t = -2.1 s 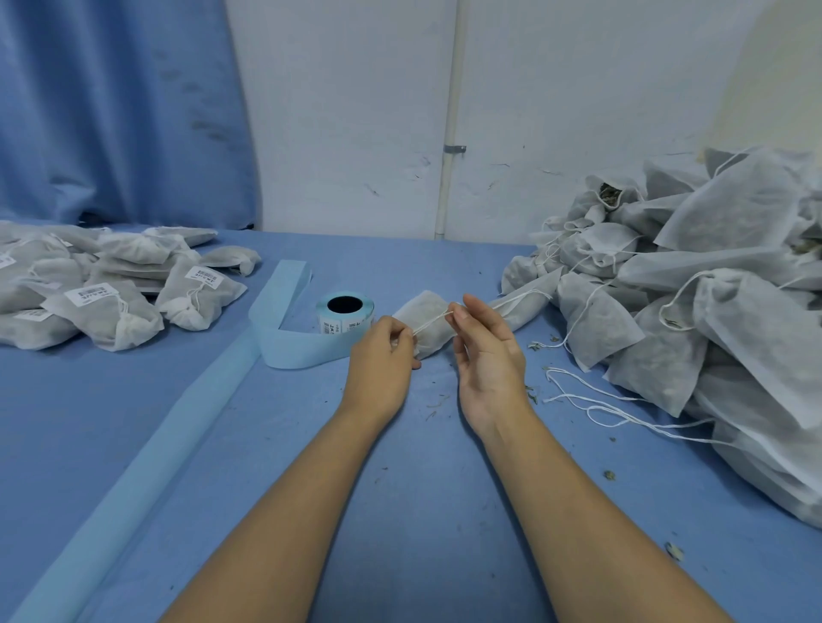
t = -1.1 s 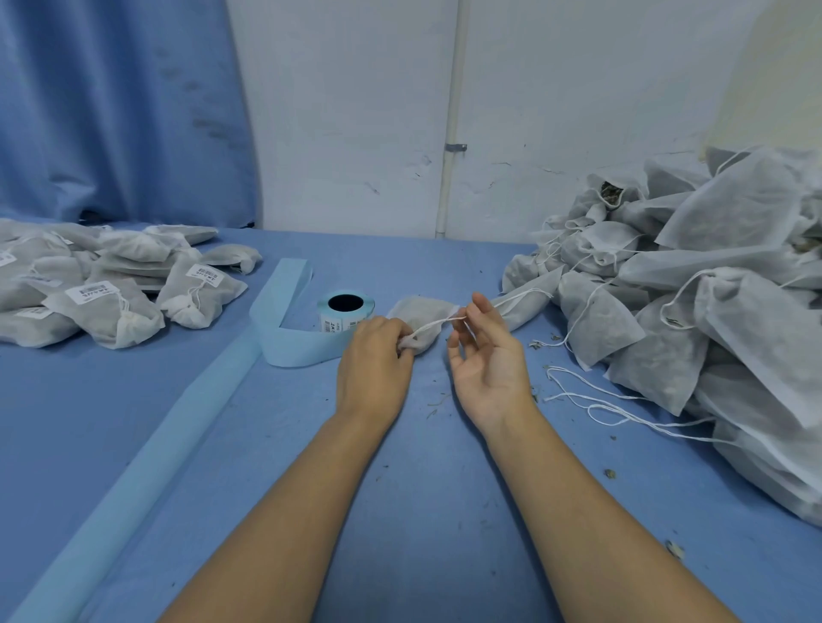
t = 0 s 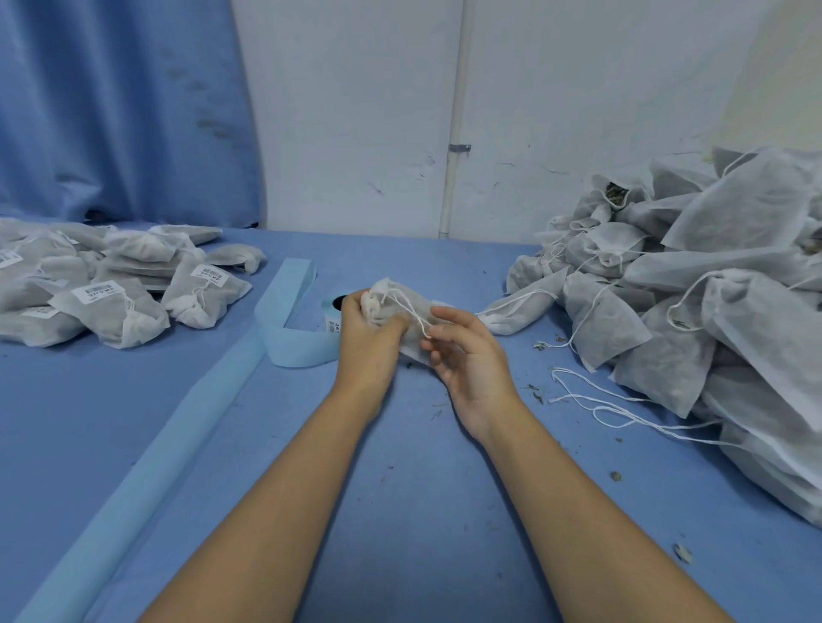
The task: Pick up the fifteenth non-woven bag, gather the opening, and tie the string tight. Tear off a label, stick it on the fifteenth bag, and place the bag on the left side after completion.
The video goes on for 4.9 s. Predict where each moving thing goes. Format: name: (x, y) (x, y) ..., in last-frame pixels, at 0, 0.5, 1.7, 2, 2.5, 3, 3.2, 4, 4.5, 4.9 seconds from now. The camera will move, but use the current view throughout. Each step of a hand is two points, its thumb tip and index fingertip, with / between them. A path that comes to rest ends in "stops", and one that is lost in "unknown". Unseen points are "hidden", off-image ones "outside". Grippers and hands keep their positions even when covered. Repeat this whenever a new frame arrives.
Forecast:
white non-woven drawstring bag: (406, 317) (410, 313) (349, 333) (339, 337) (338, 337) (340, 335) (345, 318) (359, 318) (363, 318) (371, 314)
blue label roll with trailing backing strip: (333, 312) (333, 312) (356, 310) (359, 310) (358, 309) (339, 308) stops
white barcode label: hidden hidden hidden (373, 326) (377, 328) (381, 330) (402, 326) (379, 347) (372, 356) (392, 340)
left hand: (402, 315)/(383, 291) (380, 299)/(379, 292) (341, 317)/(329, 339) (326, 318)/(319, 342) (329, 317)/(322, 337) (330, 316)/(320, 338) (346, 312)/(341, 321) (373, 315)/(368, 299) (378, 315)/(373, 301) (369, 311)/(364, 303)
right hand: (426, 332)/(430, 312) (442, 324)/(449, 299) (404, 341)/(399, 326) (366, 332)/(391, 307) (361, 318)/(381, 307) (391, 322)/(387, 318) (414, 323)/(409, 315) (380, 333)/(395, 289) (372, 343)/(386, 294) (393, 325)/(410, 288)

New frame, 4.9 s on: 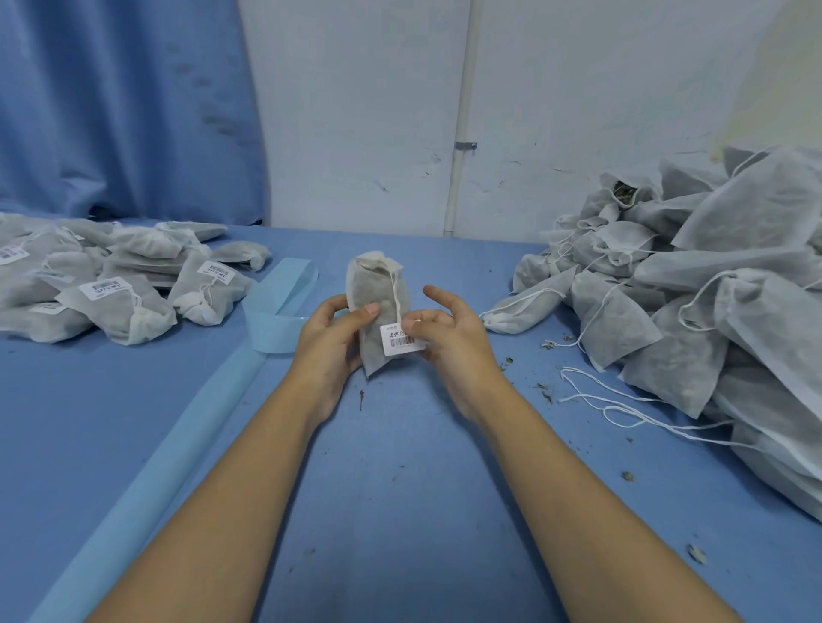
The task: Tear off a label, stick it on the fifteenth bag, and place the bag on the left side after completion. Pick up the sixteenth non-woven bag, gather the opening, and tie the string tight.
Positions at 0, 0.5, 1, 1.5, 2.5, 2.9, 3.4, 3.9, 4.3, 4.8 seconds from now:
white non-woven drawstring bag: (380, 312) (386, 308) (398, 298) (399, 303) (194, 220) stops
white non-woven drawstring bag: (528, 306) (528, 306) (528, 306) (528, 306) (540, 297) (532, 299) (448, 299) (451, 319) (463, 314) (441, 320)
white barcode label: (401, 338) (400, 331) (402, 318) (403, 314) hidden hidden hidden hidden hidden hidden
left hand: (378, 309)/(373, 301) (374, 302)/(386, 301) (398, 285)/(408, 316) (385, 286)/(401, 303) (405, 288)/(420, 277) (412, 308)/(433, 295) (431, 318)/(422, 347) (391, 342)/(379, 337) (424, 347)/(420, 339) (435, 335)/(429, 354)
right hand: (402, 323)/(419, 286) (395, 319)/(430, 277) (400, 300)/(411, 294) (408, 297)/(394, 309) (486, 319)/(501, 289) (495, 324)/(499, 303) (463, 327)/(442, 316) (479, 336)/(465, 340) (484, 330)/(469, 307) (470, 321)/(457, 325)

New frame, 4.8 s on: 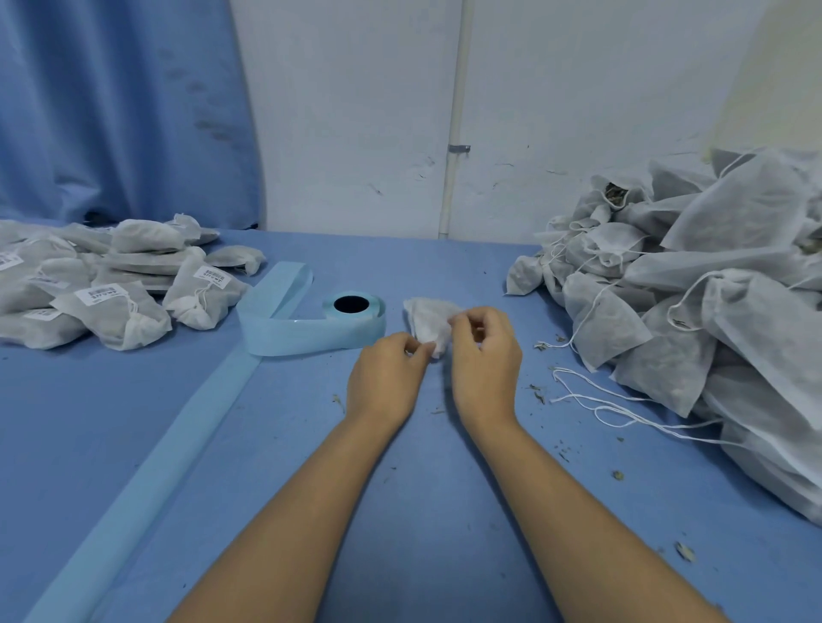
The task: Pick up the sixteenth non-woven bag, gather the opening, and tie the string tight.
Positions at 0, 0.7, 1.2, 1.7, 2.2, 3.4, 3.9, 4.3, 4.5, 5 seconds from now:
white non-woven drawstring bag: (433, 322) (430, 310) (429, 311) (427, 303) (413, 292) (427, 314) (425, 329) (426, 330) (426, 329) (422, 306)
left hand: (428, 337)/(422, 356) (434, 358)/(448, 330) (435, 336)/(442, 335) (416, 312)/(421, 324) (425, 308)/(444, 314) (392, 305)/(403, 314) (408, 323)/(415, 336) (404, 325)/(413, 339) (408, 331)/(418, 337) (405, 320)/(409, 300)
right hand: (462, 323)/(449, 327) (443, 333)/(437, 337) (455, 322)/(449, 320) (453, 320)/(449, 337) (450, 334)/(439, 275) (427, 337)/(399, 317) (436, 312)/(449, 288) (447, 310)/(464, 278) (448, 306)/(465, 277) (449, 309)/(456, 283)

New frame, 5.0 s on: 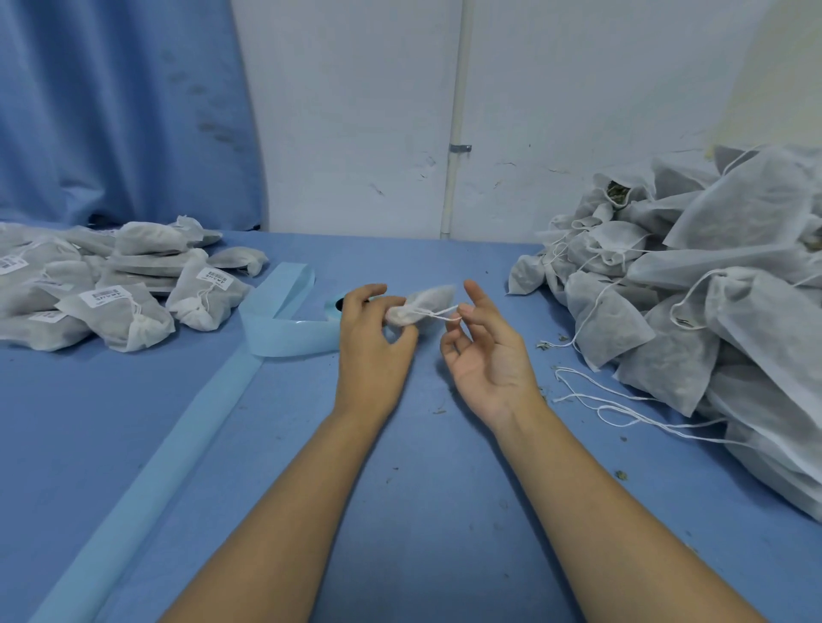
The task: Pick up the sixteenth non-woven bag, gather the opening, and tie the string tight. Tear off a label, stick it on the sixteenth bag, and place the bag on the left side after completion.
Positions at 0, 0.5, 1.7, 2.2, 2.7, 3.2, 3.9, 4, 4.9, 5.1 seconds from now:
white non-woven drawstring bag: (423, 306) (400, 310) (351, 329) (339, 335) (341, 332) (346, 324) (368, 338) (368, 338) (371, 341) (380, 345)
blue label roll with trailing backing strip: (334, 312) (334, 312) (334, 312) (354, 315) (378, 317) (387, 315) (400, 317) stops
white barcode label: hidden hidden hidden hidden hidden (401, 328) (415, 336) (414, 336) (421, 331) (424, 333)
left hand: (406, 320)/(410, 301) (357, 287)/(355, 269) (352, 323)/(345, 314) (331, 328)/(329, 328) (338, 326)/(335, 319) (337, 320)/(334, 304) (368, 336)/(368, 331) (369, 336)/(368, 331) (373, 340)/(369, 336) (378, 350)/(374, 343)
right hand: (451, 308)/(457, 283) (422, 320)/(424, 315) (421, 341)/(415, 332) (382, 328)/(368, 283) (368, 326)/(389, 312) (388, 321)/(405, 308) (416, 337)/(433, 331) (417, 339)/(428, 335) (406, 330)/(434, 323) (407, 328)/(436, 317)

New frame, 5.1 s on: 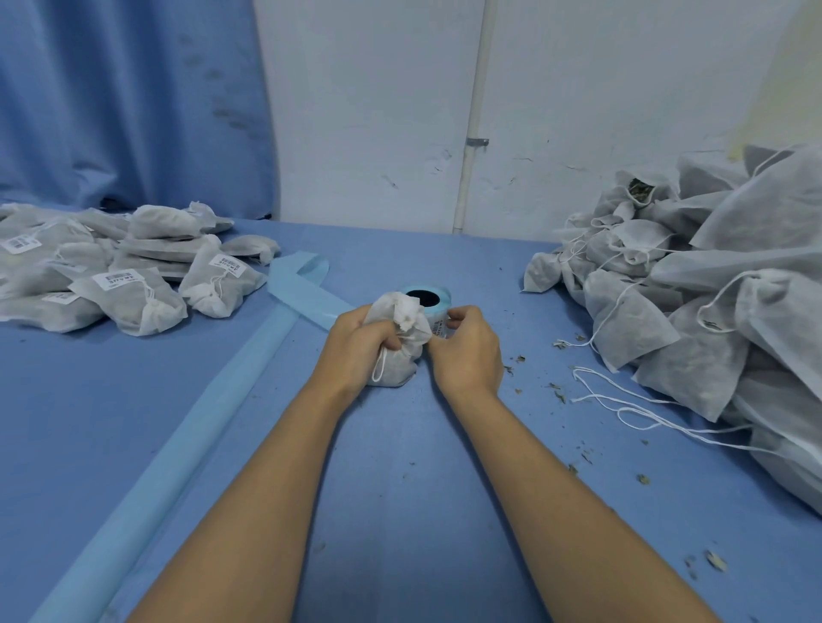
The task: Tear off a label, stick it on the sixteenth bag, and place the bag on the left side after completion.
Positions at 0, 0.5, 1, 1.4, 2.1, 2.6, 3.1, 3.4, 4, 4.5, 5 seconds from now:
white non-woven drawstring bag: (397, 338) (401, 340) (406, 342) (409, 351) (399, 346) (377, 331) (378, 318) (382, 319) (409, 290) (417, 278) (413, 284)
white barcode label: (439, 328) (439, 324) (448, 327) (456, 330) (439, 324) (439, 320) (387, 352) (394, 351) (415, 318) (419, 296) (417, 303)
left hand: (395, 342)/(391, 336) (397, 348)/(405, 342) (404, 349)/(396, 342) (406, 353)/(395, 347) (396, 345)/(383, 341) (372, 322)/(364, 326) (387, 322)/(389, 300) (394, 323)/(396, 297) (405, 275)/(403, 283) (403, 269)/(419, 303) (398, 277)/(411, 314)
right hand: (423, 321)/(452, 312) (431, 320)/(448, 320) (432, 322)/(451, 317) (443, 331)/(453, 311) (438, 326)/(448, 317) (448, 317)/(450, 309) (391, 351)/(412, 282) (386, 344)/(414, 270) (399, 305)/(418, 292) (421, 282)/(410, 290) (429, 289)/(409, 296)

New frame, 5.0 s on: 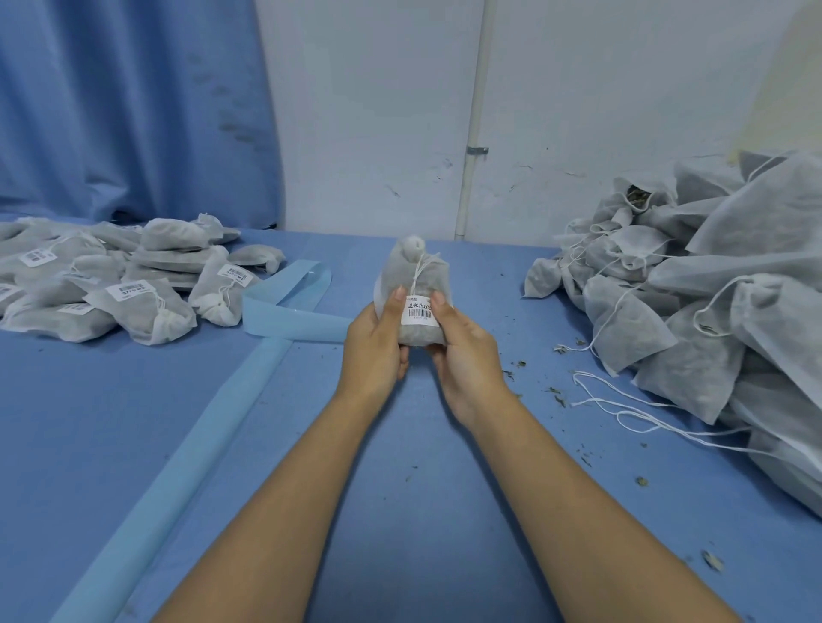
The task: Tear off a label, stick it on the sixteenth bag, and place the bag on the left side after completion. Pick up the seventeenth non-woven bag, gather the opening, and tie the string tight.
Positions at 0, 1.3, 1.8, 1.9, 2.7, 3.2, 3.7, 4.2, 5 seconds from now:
white non-woven drawstring bag: (415, 292) (113, 275) stops
white non-woven drawstring bag: (627, 325) (627, 325) (611, 308) (608, 305) (502, 296) (525, 311) (491, 315) (500, 317) (503, 308)
left hand: (399, 285)/(412, 322) (595, 350)/(624, 328) unknown

